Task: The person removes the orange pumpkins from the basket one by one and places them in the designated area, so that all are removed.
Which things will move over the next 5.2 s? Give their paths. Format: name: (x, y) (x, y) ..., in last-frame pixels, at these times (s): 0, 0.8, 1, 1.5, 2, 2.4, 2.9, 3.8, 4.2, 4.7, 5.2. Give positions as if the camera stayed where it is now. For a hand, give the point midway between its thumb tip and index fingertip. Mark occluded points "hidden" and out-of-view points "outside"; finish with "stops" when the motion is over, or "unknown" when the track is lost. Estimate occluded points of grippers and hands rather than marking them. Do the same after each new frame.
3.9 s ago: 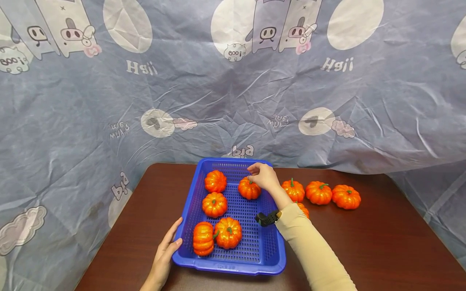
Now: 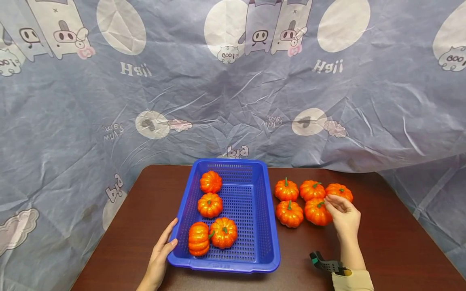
small orange pumpkin: (224, 232) (224, 232) (224, 232) (224, 232) (224, 232) (224, 232) (224, 232) (223, 233) (224, 236) (223, 237) (221, 220)
right hand: (332, 199) (335, 197) (329, 190) (299, 176) (263, 182) (241, 200) (228, 217) (228, 230) (229, 231) (230, 230) (231, 213)

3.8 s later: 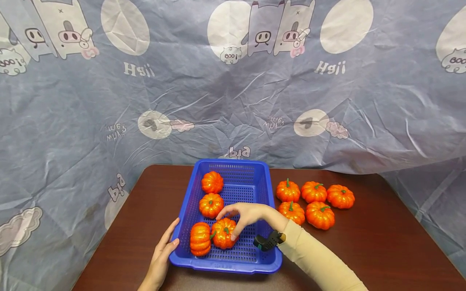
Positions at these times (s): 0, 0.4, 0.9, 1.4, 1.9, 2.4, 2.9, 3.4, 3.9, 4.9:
small orange pumpkin: (224, 234) (225, 236) (225, 237) (223, 220) (241, 201) (268, 190) (302, 185) (332, 190) (351, 200) (352, 218)
right hand: (230, 230) (230, 231) (231, 230) (233, 213) (254, 197) (284, 188) (320, 187) (350, 196) (368, 206) (368, 221)

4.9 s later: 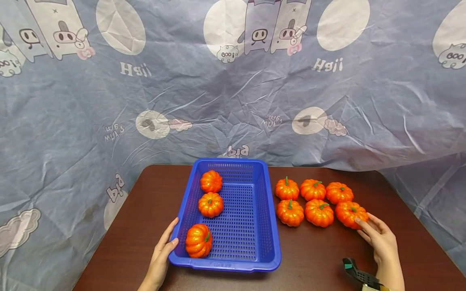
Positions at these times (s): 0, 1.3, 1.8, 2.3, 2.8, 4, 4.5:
right hand: (367, 217) (343, 182) (298, 168) (257, 169) (218, 190) (202, 236) (205, 237)

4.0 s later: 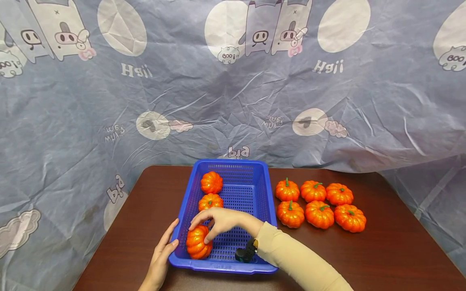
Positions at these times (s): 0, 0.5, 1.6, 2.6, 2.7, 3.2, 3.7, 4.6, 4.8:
small orange pumpkin: (199, 242) (200, 243) (207, 236) (258, 207) (267, 208) (295, 219) (300, 237) (296, 241) (296, 241)
right hand: (203, 237) (205, 238) (209, 226) (271, 195) (281, 195) (309, 206) (309, 223) (307, 226) (307, 213)

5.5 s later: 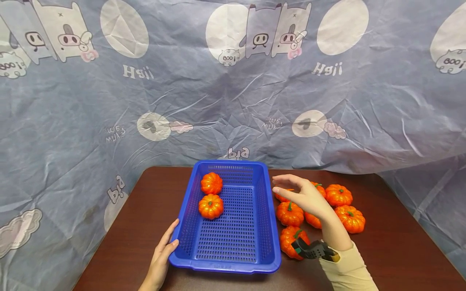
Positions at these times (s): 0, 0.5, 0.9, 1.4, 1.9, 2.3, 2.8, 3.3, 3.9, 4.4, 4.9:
small orange pumpkin: (211, 207) (211, 207) (211, 207) (211, 207) (211, 207) (211, 206) (212, 203) (214, 191) (230, 188) (254, 193) (282, 201)
right hand: (280, 185) (249, 172) (229, 173) (215, 186) (212, 199) (214, 203) (216, 201) (220, 190) (237, 187) (262, 192) (292, 201)

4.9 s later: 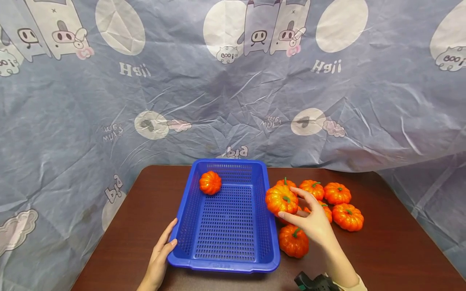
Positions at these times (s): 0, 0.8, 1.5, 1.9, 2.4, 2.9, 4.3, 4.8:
small orange pumpkin: (281, 200) (318, 225) (326, 239) stops
right hand: (290, 200) (327, 224) (334, 237) (334, 234) (318, 194) (287, 171) (220, 169) (215, 176)

